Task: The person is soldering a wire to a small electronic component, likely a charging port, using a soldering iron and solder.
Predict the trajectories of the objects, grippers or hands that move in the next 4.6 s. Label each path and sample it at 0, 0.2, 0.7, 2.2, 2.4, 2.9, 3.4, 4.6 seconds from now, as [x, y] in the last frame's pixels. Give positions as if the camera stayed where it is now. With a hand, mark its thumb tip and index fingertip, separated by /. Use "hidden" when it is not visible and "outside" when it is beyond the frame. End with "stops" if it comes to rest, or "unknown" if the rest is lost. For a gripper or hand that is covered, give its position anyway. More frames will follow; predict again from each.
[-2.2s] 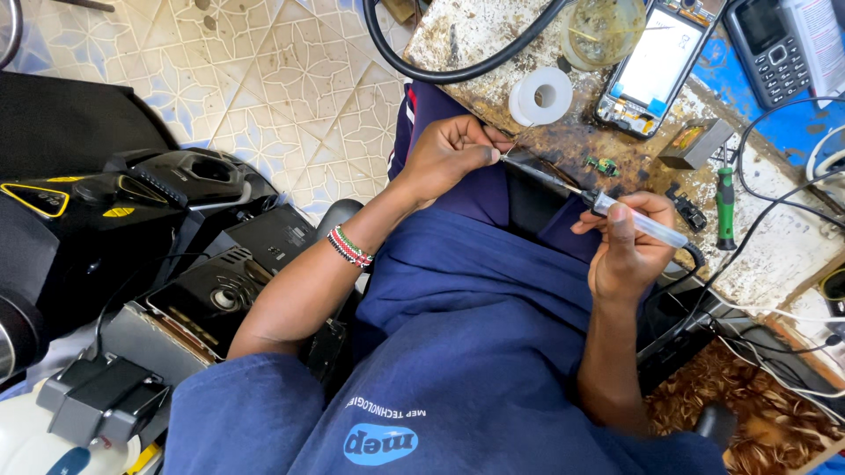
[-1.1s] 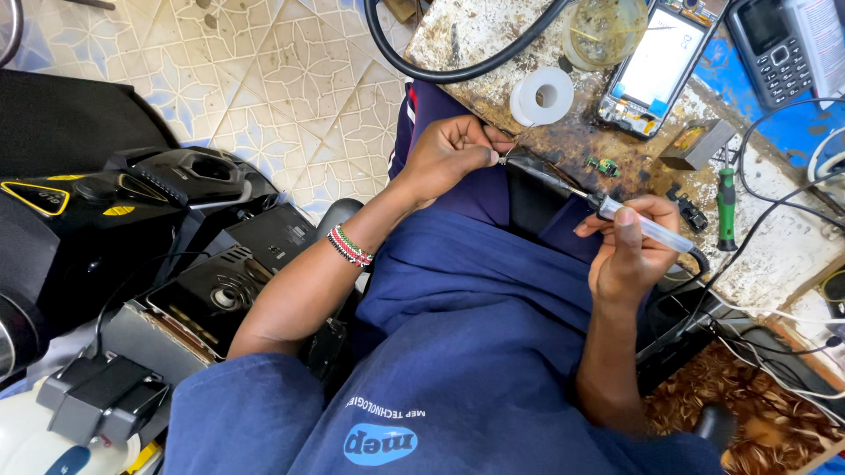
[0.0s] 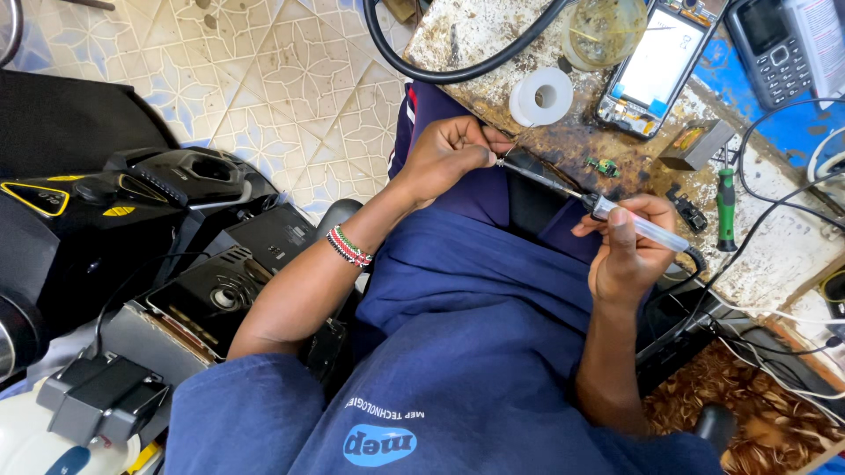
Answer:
soldering iron with clear handle: [601, 206] [601, 206] [601, 206] [601, 207] [601, 207] [678, 248] [760, 305] [728, 320]
small metal charging port on black stub: [499, 161] [499, 161] [498, 162] [497, 163] [498, 164] [523, 211] [676, 360] [668, 370]
left hand: [495, 160]/[493, 154] [496, 160]/[493, 154] [495, 161]/[494, 154] [495, 161]/[493, 155] [495, 162]/[493, 154] [520, 209]/[517, 212] [653, 366]/[638, 346] [655, 386]/[651, 362]
right hand: [621, 211]/[626, 205] [620, 211]/[625, 205] [621, 211]/[625, 204] [621, 212]/[625, 205] [621, 212]/[626, 205] [702, 260]/[711, 254] [674, 368]/[752, 355] [677, 368]/[661, 342]

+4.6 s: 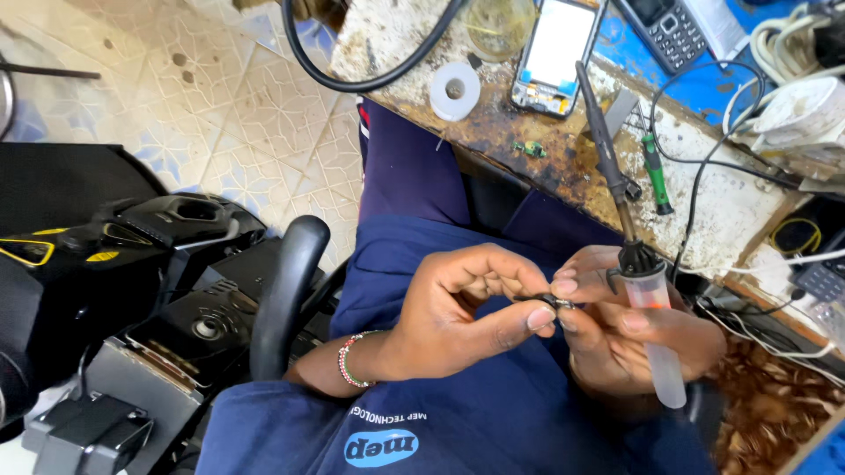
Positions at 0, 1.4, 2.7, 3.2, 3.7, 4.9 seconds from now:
soldering iron with clear handle: [639, 261] [714, 276] [672, 347] [671, 347] [673, 348] [667, 346]
small metal charging port on black stub: [556, 302] [507, 262] [484, 265] stops
left hand: [545, 318]/[543, 298] [499, 270]/[481, 261] [474, 270]/[449, 264] stops
right hand: [602, 316]/[583, 293] [711, 368]/[745, 310] [752, 407]/[735, 349] [747, 406]/[730, 348] [746, 406]/[732, 347] [733, 416]/[739, 359]

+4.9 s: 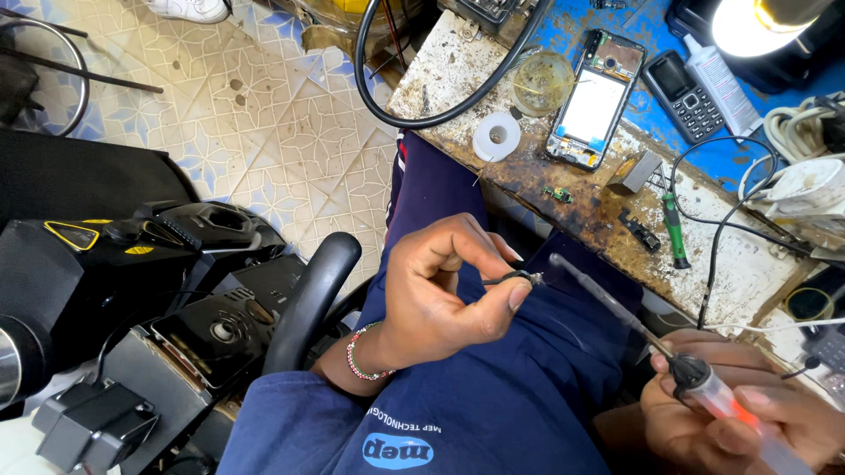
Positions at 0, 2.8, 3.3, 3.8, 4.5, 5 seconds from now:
small metal charging port on black stub: [532, 277] [574, 276] [564, 255] [568, 279] [574, 311] [572, 315]
left hand: [527, 284]/[498, 280] [565, 269]/[561, 302] [553, 257]/[561, 275] [560, 282]/[568, 288] [569, 325]/[549, 322] [568, 330]/[552, 327]

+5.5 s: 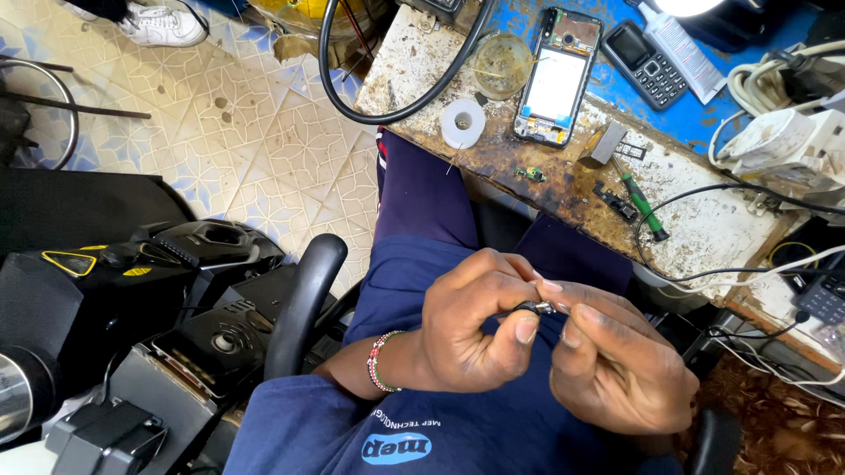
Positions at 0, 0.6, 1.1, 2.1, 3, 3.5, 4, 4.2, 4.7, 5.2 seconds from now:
small metal charging port on black stub: [539, 307] [540, 309] [539, 311] [536, 305] [540, 273] [534, 257] [540, 266] [539, 265] [544, 269] [543, 271]
thin metal tweezers: [565, 311] [564, 314] [563, 316] [561, 307] [593, 297] [586, 278] [580, 275] stops
left hand: [532, 324]/[544, 307] [534, 327]/[542, 303] [530, 330]/[545, 307] [521, 304]/[526, 335] [532, 283]/[539, 259] [519, 269]/[524, 254] [525, 278]/[526, 264] [526, 278]/[525, 264] [528, 281]/[528, 266] [527, 282]/[531, 269]
right hand: [572, 324]/[592, 315] [562, 334]/[586, 312] [567, 337]/[581, 311] [576, 321]/[576, 309] [616, 301]/[610, 284] [602, 288]/[600, 269] [588, 285]/[592, 266] [583, 283]/[589, 265] [587, 279]/[585, 264] [594, 281]/[588, 263]

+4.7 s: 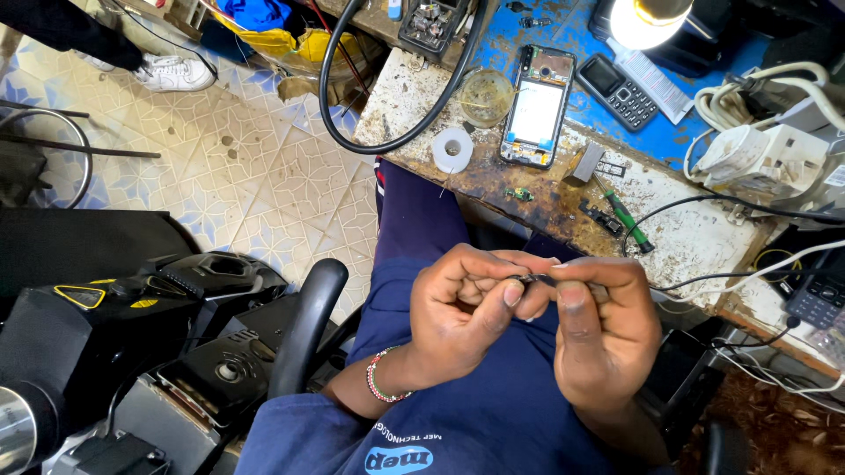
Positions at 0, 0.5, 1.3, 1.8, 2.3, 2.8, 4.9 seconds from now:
small metal charging port on black stub: [527, 278] [526, 280] [526, 282] [528, 279] [527, 280] [527, 279] [443, 221]
left hand: [513, 290]/[512, 276] [511, 291]/[515, 279] [513, 293]/[511, 280] [513, 291]/[513, 280] [511, 289]/[512, 281] [509, 289]/[513, 278] [435, 227]/[436, 223]

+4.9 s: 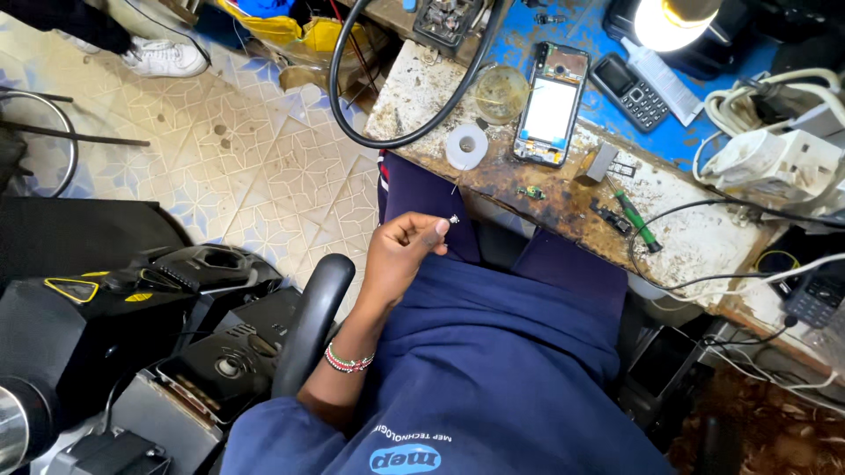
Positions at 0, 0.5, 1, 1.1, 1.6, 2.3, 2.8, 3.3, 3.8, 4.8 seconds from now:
soldering iron with clear handle: hidden hidden [591, 262] [559, 245] [528, 229] [524, 227] [523, 228] [524, 229] [555, 213] [527, 205]
small metal charging port on black stub: [453, 220] [446, 208] [440, 204] [440, 202] [443, 195] stops
left hand: [445, 226]/[445, 222] [440, 211]/[440, 208] [438, 202]/[428, 202] [438, 201]/[427, 201] [440, 195]/[436, 194] [442, 196]/[438, 194] [441, 195]/[437, 194] [442, 196]/[437, 195] [437, 195]/[428, 196] [438, 194]/[430, 195]

